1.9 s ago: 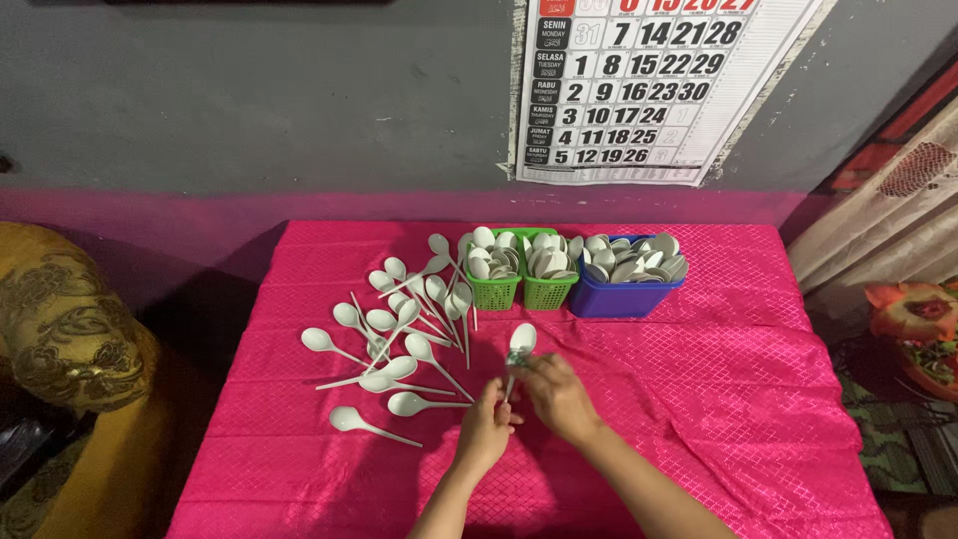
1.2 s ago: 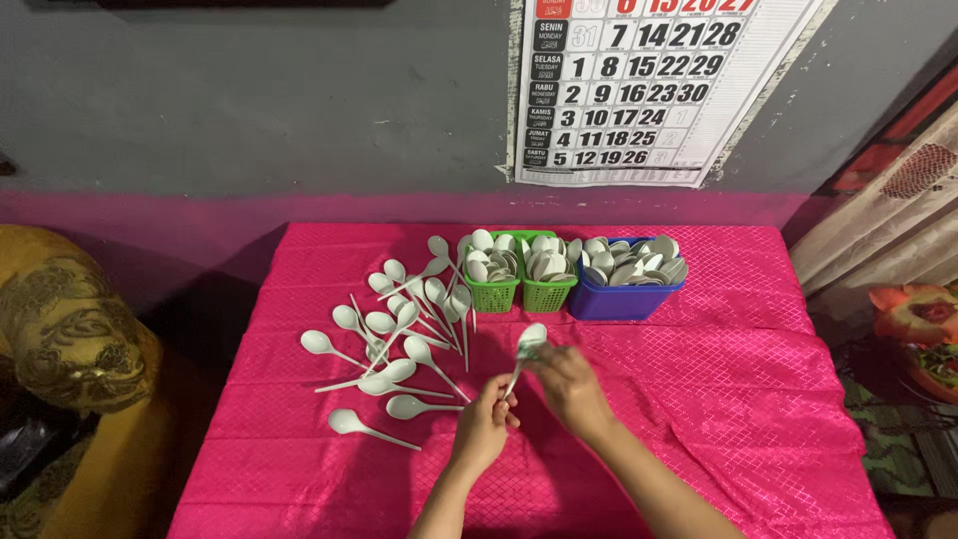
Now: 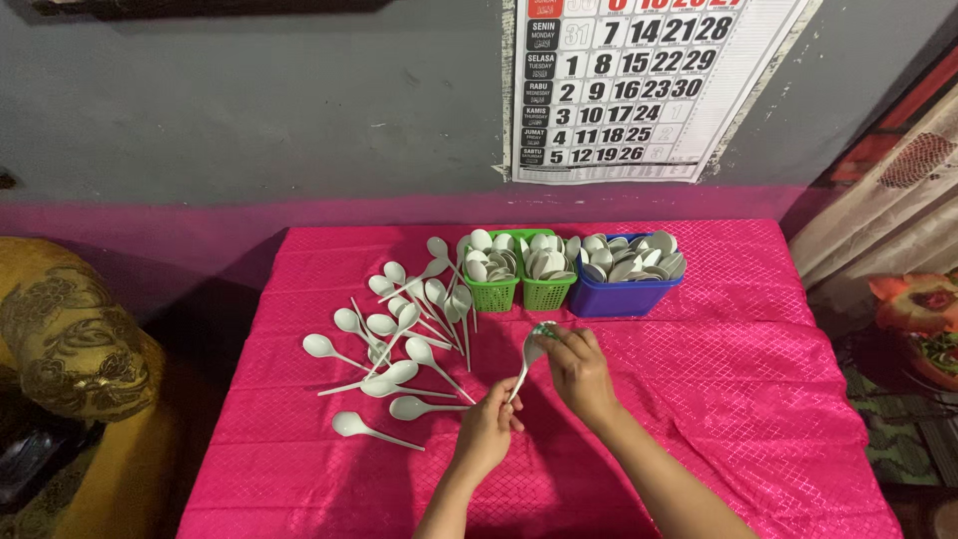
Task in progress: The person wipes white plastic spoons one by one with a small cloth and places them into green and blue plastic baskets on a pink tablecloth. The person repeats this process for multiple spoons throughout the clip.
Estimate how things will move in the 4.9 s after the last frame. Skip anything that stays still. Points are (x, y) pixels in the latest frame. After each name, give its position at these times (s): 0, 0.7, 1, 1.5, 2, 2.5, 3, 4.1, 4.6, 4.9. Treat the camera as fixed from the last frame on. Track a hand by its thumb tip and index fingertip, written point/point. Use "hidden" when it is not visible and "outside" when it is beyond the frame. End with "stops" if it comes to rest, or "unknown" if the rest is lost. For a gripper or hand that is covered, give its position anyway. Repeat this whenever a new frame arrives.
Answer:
small green patterned cloth: (545, 331) (525, 383) (525, 387) (537, 395) (529, 417) (555, 351) (547, 324) (522, 361) (532, 347) (525, 356)
white plastic spoon: (527, 361) (524, 354) (527, 349) (531, 355) (497, 363) (506, 338) (527, 353) (532, 352) (532, 343) (531, 343)
left hand: (509, 406)/(517, 383) (515, 399)/(509, 392) (514, 403)/(507, 391) (513, 393)/(503, 381) (501, 366)/(510, 362) (505, 357)/(503, 340) (525, 376)/(523, 358) (516, 384)/(523, 364) stops
right hand: (551, 354)/(538, 338) (520, 376)/(515, 367) (520, 379)/(516, 375) (523, 392)/(518, 383) (516, 415)/(510, 405) (561, 348)/(557, 326) (556, 344)/(543, 328) (535, 381)/(521, 365) (542, 371)/(528, 355) (531, 379)/(520, 361)

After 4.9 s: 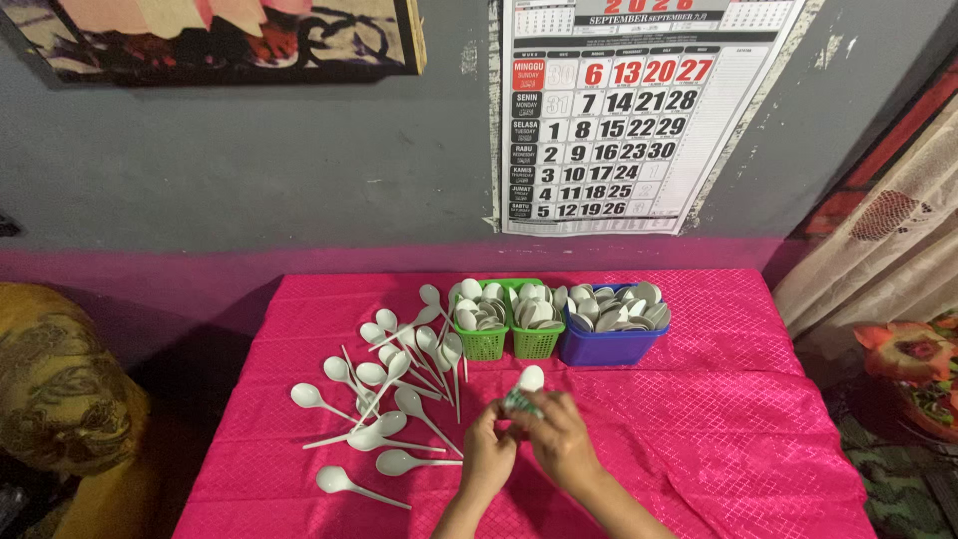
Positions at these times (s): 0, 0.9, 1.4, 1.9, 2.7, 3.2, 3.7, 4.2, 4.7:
small green patterned cloth: (519, 404) (521, 398) (530, 385) (533, 380) (527, 383) (536, 377) (547, 416) stops
white plastic spoon: (525, 391) (530, 390) (522, 395) (514, 397) (514, 401) (508, 391) (463, 377) (476, 324) (493, 323)
left hand: (513, 427)/(517, 407) (515, 425)/(514, 400) (506, 427)/(515, 407) (507, 419)/(506, 401) (502, 424)/(507, 408) (506, 411)/(504, 406) (473, 380)/(469, 378) (484, 326)/(477, 321) (497, 341)/(478, 327)
right hand: (526, 428)/(514, 409) (525, 427)/(514, 406) (540, 411)/(524, 392) (541, 404)/(527, 389) (536, 406)/(519, 390) (543, 400)/(529, 385) (554, 435)/(540, 420) stops

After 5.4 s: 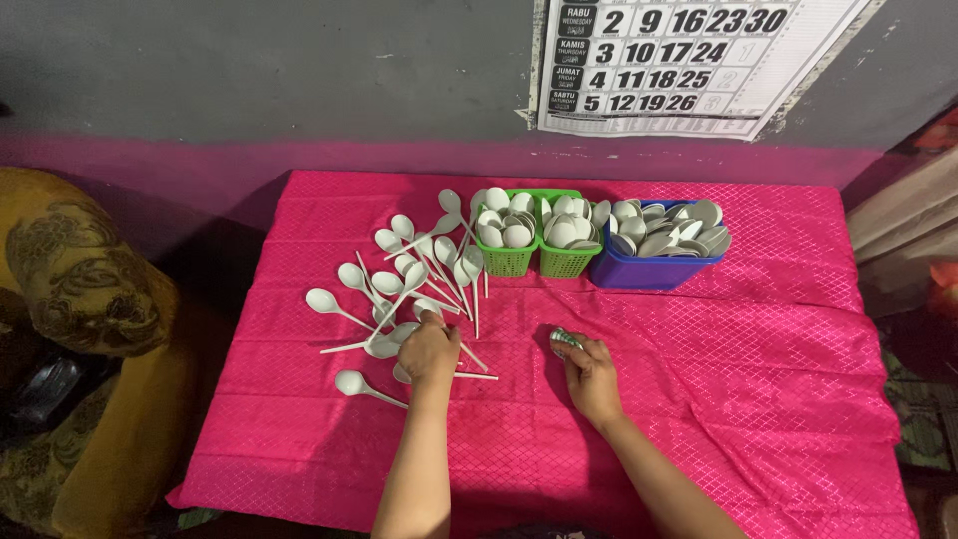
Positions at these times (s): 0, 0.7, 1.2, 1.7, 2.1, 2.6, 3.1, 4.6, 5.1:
small green patterned cloth: (564, 340) (567, 338) (567, 321) (541, 347) (553, 340) (554, 351) (572, 334) (547, 337) (574, 323)
white plastic spoon: (442, 326) (507, 336) (555, 347) (549, 333) (559, 334) (545, 334) (546, 332) (550, 326) (551, 334)
left hand: (455, 329)/(435, 325) (509, 343)/(506, 341) (542, 367)/(543, 357) (529, 361)/(537, 347) (538, 363)/(544, 351) (529, 351)/(534, 339) (535, 350)/(539, 340) (538, 351)/(549, 325) (544, 348)/(548, 325)
right hand: (568, 357)/(555, 340) (567, 357)/(557, 343) (572, 344)/(558, 326) (558, 370)/(537, 355) (562, 367)/(547, 349) (559, 367)/(546, 356) (578, 349)/(566, 335) (561, 353)/(554, 341) (578, 341)/(571, 330)

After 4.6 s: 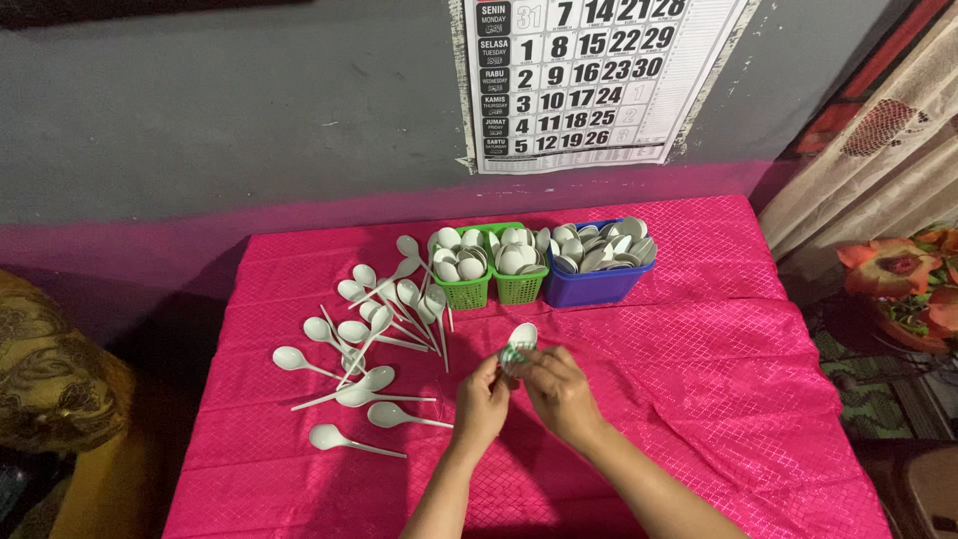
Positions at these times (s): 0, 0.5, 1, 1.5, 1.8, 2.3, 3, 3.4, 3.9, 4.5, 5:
small green patterned cloth: (513, 358) (537, 341) (522, 345) (502, 394) (507, 382) (505, 356) (524, 342) (534, 347) (551, 348) (551, 347) (615, 304)
white plastic spoon: (516, 349) (519, 356) (519, 346) (484, 339) (493, 349) (510, 356) (525, 347) (534, 347) (540, 346) (545, 349) (550, 261)
left hand: (509, 375)/(516, 349) (515, 372)/(515, 350) (509, 374)/(513, 347) (484, 349)/(480, 335) (493, 360)/(488, 345) (505, 376)/(504, 350) (518, 373)/(522, 353) (526, 369)/(525, 343) (539, 360)/(534, 336) (540, 367)/(536, 343) (554, 268)/(532, 248)
right hand: (529, 372)/(520, 360) (543, 358)/(534, 348) (533, 360)/(524, 350) (513, 413)/(497, 402) (514, 403)/(504, 390) (513, 378)/(503, 361) (532, 366)/(521, 350) (544, 365)/(533, 351) (562, 370)/(549, 354) (558, 366)/(549, 354) (617, 316)/(635, 272)

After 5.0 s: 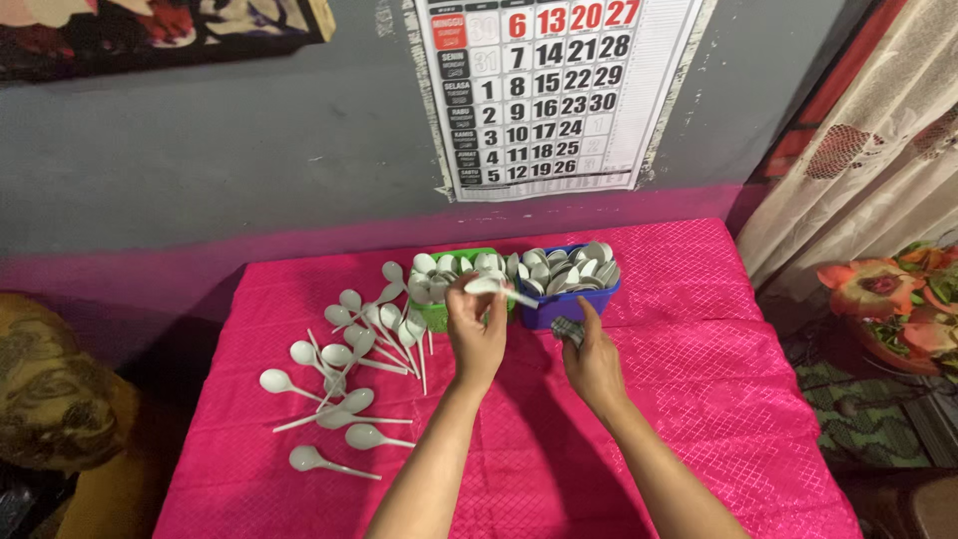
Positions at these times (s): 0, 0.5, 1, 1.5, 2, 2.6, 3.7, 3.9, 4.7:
small green patterned cloth: (567, 329) (577, 320) (575, 321) (572, 321) (503, 382) (473, 415) (475, 415) (476, 414) (464, 413)
white plastic spoon: (495, 289) (548, 238) (547, 249) (532, 256) hidden hidden hidden hidden hidden
white plastic spoon: (334, 409) (334, 409) (334, 409) (334, 409) (334, 409) (358, 411) (412, 412) (416, 404) (468, 399)
white plastic spoon: hidden hidden hidden hidden hidden (337, 420) (390, 419) (390, 428) (390, 428)
left hand: (500, 295)/(479, 277) (558, 245)/(548, 223) (550, 258)/(539, 219) (530, 285)/(534, 272) (390, 400)/(382, 377) (366, 395)/(363, 394) (413, 415)/(408, 413) (411, 408)/(408, 408) (464, 420)/(461, 401)
right hand: (570, 341)/(585, 298) (582, 333)/(591, 290) (577, 336)/(592, 289) (574, 334)/(587, 288) (506, 392)/(516, 349) (481, 424)/(471, 404) (483, 424)/(473, 403) (485, 424)/(474, 403) (479, 429)/(467, 414)

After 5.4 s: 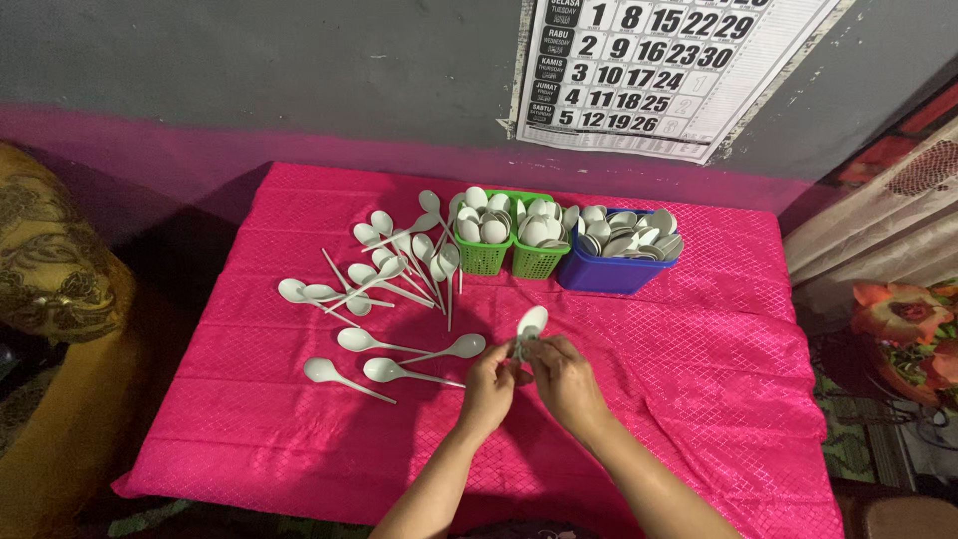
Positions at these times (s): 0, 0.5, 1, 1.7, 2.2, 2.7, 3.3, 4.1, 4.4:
small green patterned cloth: (525, 341) (531, 349) (542, 341) (554, 320) (538, 326) (561, 306) (558, 311) (536, 328) (531, 330)
white plastic spoon: (525, 334) (531, 337) (536, 343) (538, 333) (540, 317) (543, 324) (541, 325) (538, 319) (518, 313)
left hand: (515, 363)/(523, 340) (523, 369)/(533, 345) (519, 371)/(530, 348) (525, 360)/(532, 340) (528, 348)/(536, 332) (529, 351)/(539, 337) (526, 354)/(535, 331) (524, 352)/(532, 333) (519, 334)/(519, 320)
right hand: (538, 354)/(531, 339) (539, 368)/(528, 352) (554, 362)/(548, 353) (554, 341)/(551, 331) (552, 346)/(545, 331) (560, 333)/(556, 321) (557, 333)/(554, 321) (543, 348)/(540, 337) (541, 353)/(538, 334)

